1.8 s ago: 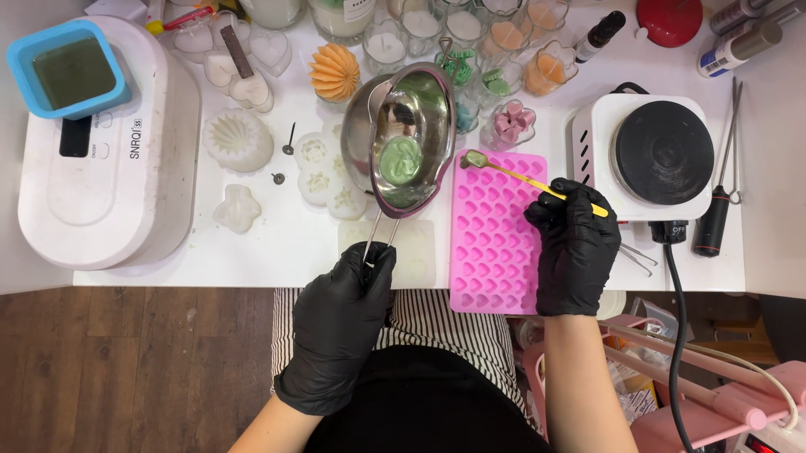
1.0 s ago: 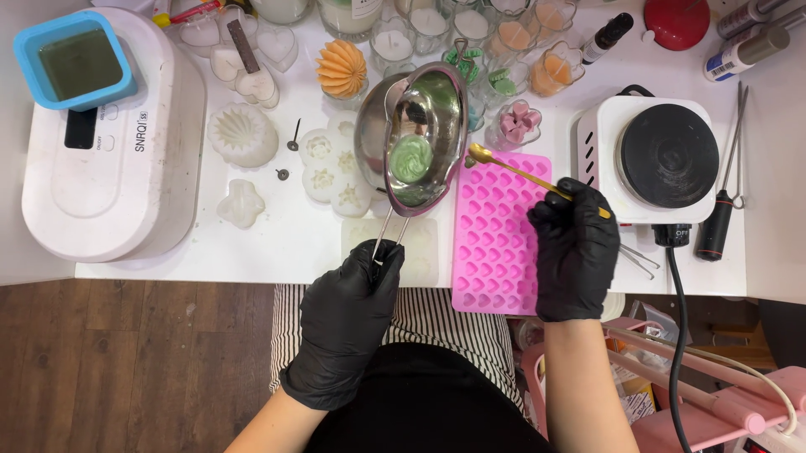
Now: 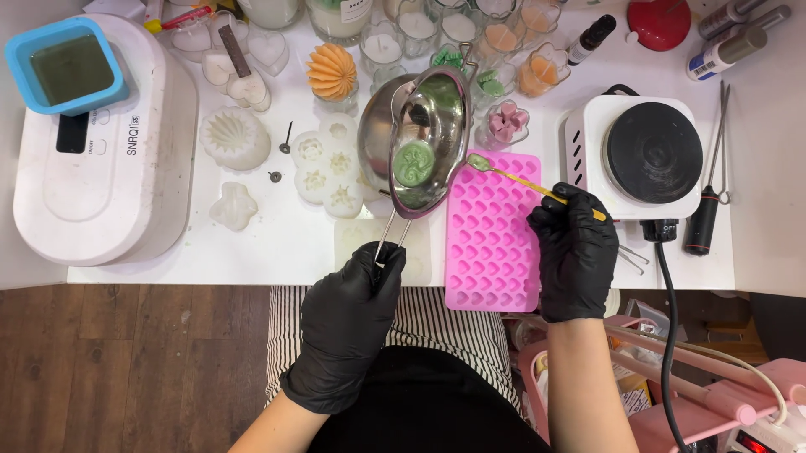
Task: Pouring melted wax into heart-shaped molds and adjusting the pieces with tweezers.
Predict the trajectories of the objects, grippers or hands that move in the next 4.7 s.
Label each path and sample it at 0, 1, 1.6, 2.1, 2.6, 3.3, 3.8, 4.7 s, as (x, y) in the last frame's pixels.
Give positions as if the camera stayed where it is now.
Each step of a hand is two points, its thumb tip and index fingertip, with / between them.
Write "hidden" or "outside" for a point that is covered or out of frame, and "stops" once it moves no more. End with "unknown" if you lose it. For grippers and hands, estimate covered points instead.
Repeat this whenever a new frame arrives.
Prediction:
long gold spoon: (536, 187) (503, 189) (517, 191) (539, 189) (521, 183) (506, 192) (539, 185) (523, 182)
right hand: (582, 203)/(568, 192) (536, 202)/(526, 189) (566, 204)/(550, 193) (576, 205)/(567, 193) (568, 197)/(554, 185) (550, 201)/(533, 191) (583, 198)/(567, 188) (570, 195)/(556, 184)

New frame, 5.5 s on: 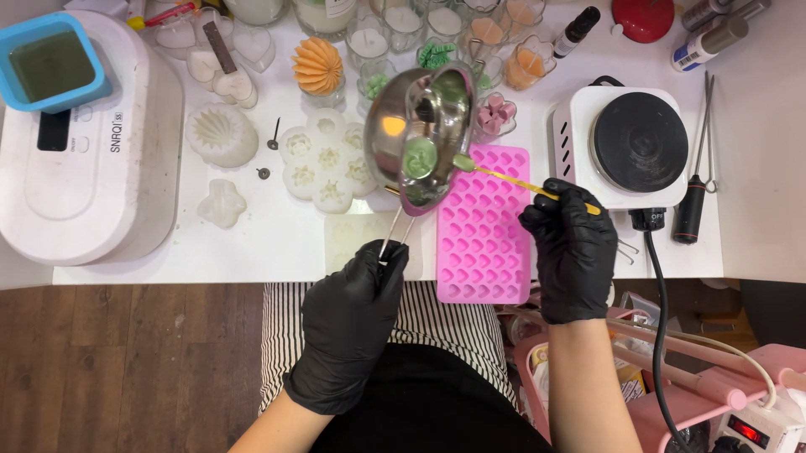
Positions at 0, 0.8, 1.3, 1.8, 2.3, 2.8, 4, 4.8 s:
long gold spoon: (526, 186) (540, 183) (521, 174) (496, 189) (547, 186) (544, 187) (521, 185) (548, 183)
left hand: (401, 267)/(395, 250) (394, 266)/(390, 245) (398, 266)/(393, 255) (406, 268)/(400, 261) (399, 270)/(393, 256) (397, 270)/(392, 259) (399, 272)/(391, 264) (390, 272)/(385, 263)
right hand: (575, 200)/(559, 187) (569, 199)/(563, 186) (565, 190)/(551, 177) (535, 197)/(519, 186) (592, 199)/(576, 188) (573, 205)/(567, 190) (570, 197)/(552, 186) (582, 197)/(574, 184)

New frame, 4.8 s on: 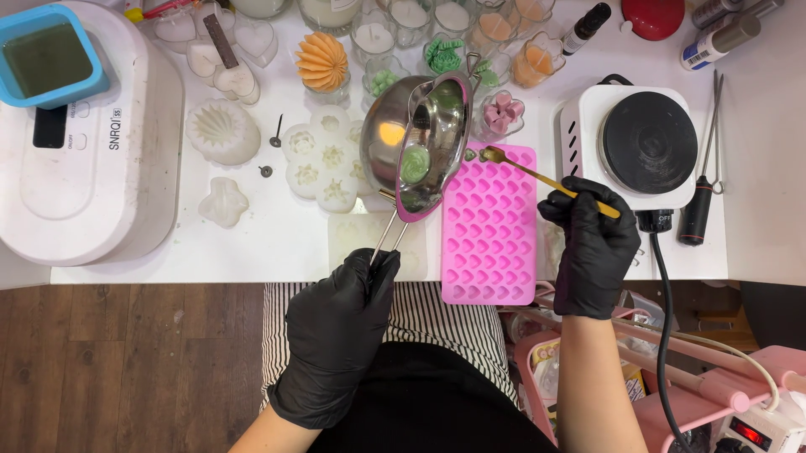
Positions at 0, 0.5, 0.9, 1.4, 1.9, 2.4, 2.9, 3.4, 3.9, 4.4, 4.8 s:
steel melting pot with wire handle: (418, 142) (438, 149) (446, 152) (437, 143) (437, 142) (449, 148) (458, 152) (442, 146) (445, 148) (458, 156) (459, 158)
long gold spoon: (550, 182) (518, 180) (504, 193) (563, 184) (561, 187) (533, 181) (515, 197) (565, 189) (560, 189) (528, 191) (516, 200)
left hand: (391, 273)/(386, 264) (404, 275)/(390, 274) (410, 275)/(393, 278) (404, 271)/(393, 269) (402, 271)/(393, 267) (409, 270)/(393, 271) (415, 271)/(401, 272) (406, 270)/(395, 268) (406, 272)/(395, 267) (412, 276)/(395, 272) (414, 276)/(396, 272)
right hand: (585, 196)/(577, 184) (557, 195)/(547, 180) (549, 200)/(531, 190) (612, 200)/(596, 189) (592, 203)/(585, 188) (573, 198)/(562, 184) (558, 207)/(540, 197) (610, 204)/(593, 192) (591, 207)/(586, 193) (565, 203)/(552, 191) (562, 209)/(541, 199)

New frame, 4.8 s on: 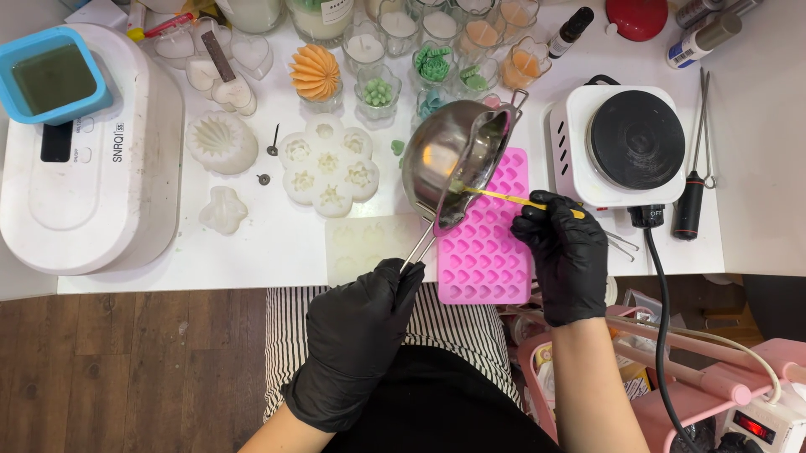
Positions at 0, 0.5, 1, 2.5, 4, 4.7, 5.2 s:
steel melting pot with wire handle: (457, 160) (442, 154) (442, 154) (447, 158) (477, 163) (438, 152) (443, 149)
long gold spoon: (516, 200) (566, 182) (563, 184) (555, 191) (531, 208) (570, 194) (615, 204)
left hand: (416, 276)/(399, 273) (406, 277)/(395, 275) (404, 276)/(395, 273) (407, 277)/(396, 273) (422, 283)/(405, 276) (398, 293)/(385, 265) (386, 269)/(377, 265)
right hand: (561, 207)/(541, 198) (615, 195)/(596, 185) (594, 196)/(587, 184) (602, 202)/(586, 194) (570, 210)/(549, 203) (604, 214)/(594, 201) (677, 230)/(653, 216)

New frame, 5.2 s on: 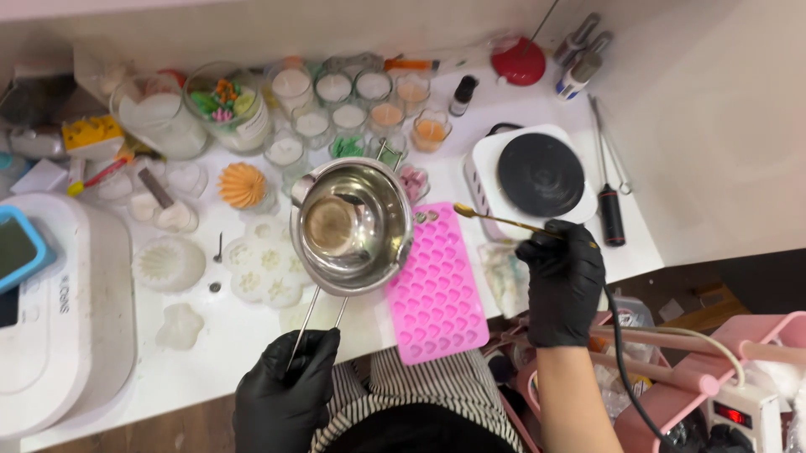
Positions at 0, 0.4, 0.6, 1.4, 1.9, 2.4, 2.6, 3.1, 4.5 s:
steel melting pot with wire handle: (351, 225) (534, 170) (567, 173) stops
long gold spoon: (524, 226) (669, 225) (672, 220) (612, 204) (599, 203) (587, 208) (582, 202) (656, 175) (587, 192)
green wax succulent: (301, 191) (301, 191) (301, 191) (301, 191) (301, 189) (301, 188) (340, 178) (543, 180) (543, 180)
left hand: (333, 344)/(327, 342) (442, 225)/(469, 261) (486, 216)/(511, 252) (289, 212)/(292, 192) (329, 189)/(322, 175) (306, 179)/(294, 182) (316, 155)/(335, 164) (537, 167)/(525, 154) (432, 409)/(454, 340)
right hand: (579, 237)/(558, 229) (730, 275)/(703, 256) (722, 256)/(696, 238) (633, 207)/(643, 191) (639, 237)/(649, 216) (644, 238)/(649, 220) (628, 226)/(634, 212) (683, 197)/(685, 184) (689, 306)/(695, 295)

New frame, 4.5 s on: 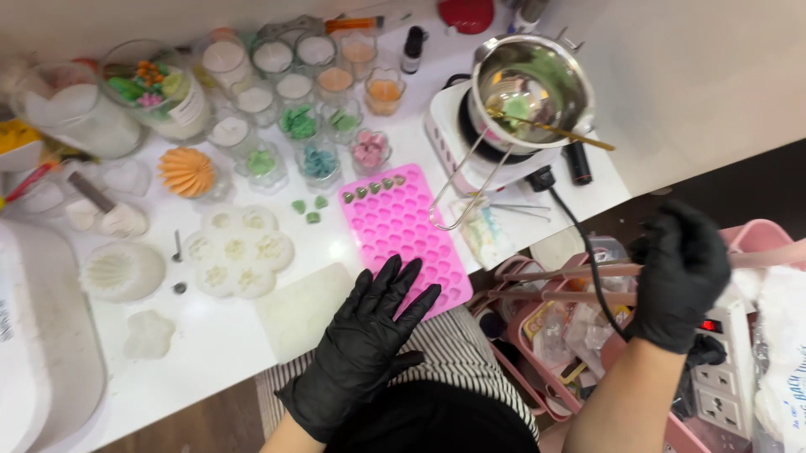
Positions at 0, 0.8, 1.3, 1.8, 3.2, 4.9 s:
metal tweezers: (520, 209) (520, 209) (545, 224) (492, 226) (503, 200) hidden
left hand: (427, 357)/(440, 287) (433, 319)/(426, 253) (418, 316)/(425, 247) (409, 305)/(425, 244) (192, 357)/(182, 349) (147, 228)/(144, 223)
right hand: (664, 225)/(668, 213) (536, 219)/(535, 195) (531, 230)/(530, 212) (479, 235)/(479, 211) (485, 208)/(477, 198) unknown

